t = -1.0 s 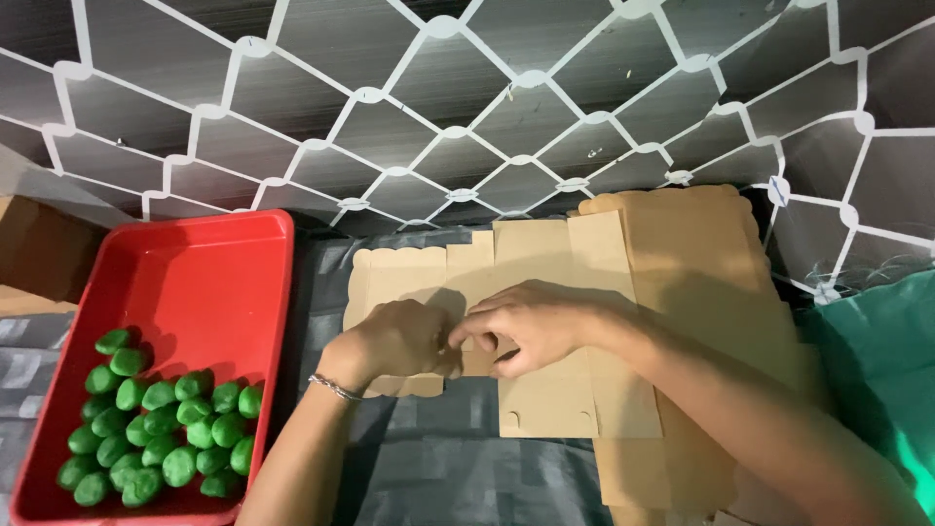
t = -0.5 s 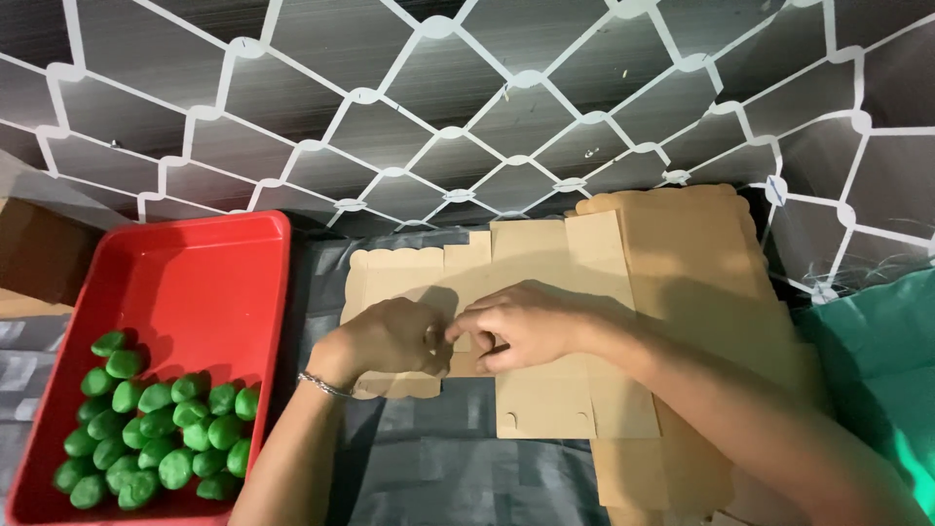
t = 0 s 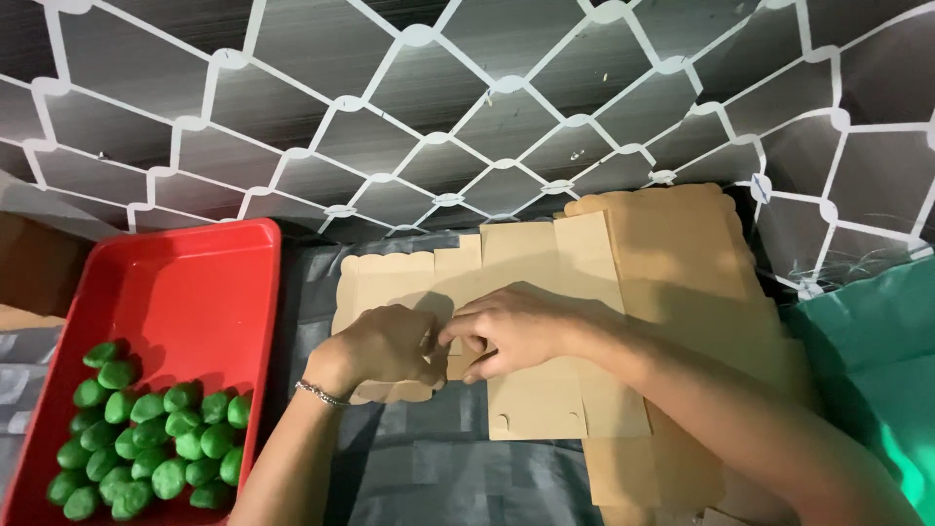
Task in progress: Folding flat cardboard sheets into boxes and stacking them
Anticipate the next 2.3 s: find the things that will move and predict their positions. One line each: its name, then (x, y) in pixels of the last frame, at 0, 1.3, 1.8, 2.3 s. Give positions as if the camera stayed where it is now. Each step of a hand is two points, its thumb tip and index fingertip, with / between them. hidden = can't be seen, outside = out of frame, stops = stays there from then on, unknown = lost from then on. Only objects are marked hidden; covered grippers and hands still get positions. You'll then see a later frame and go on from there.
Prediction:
left hand: (441, 378)/(429, 356) (450, 365)/(429, 348) stops
right hand: (468, 381)/(450, 352) (469, 373)/(453, 348) (471, 375)/(457, 352) (478, 380)/(480, 356)

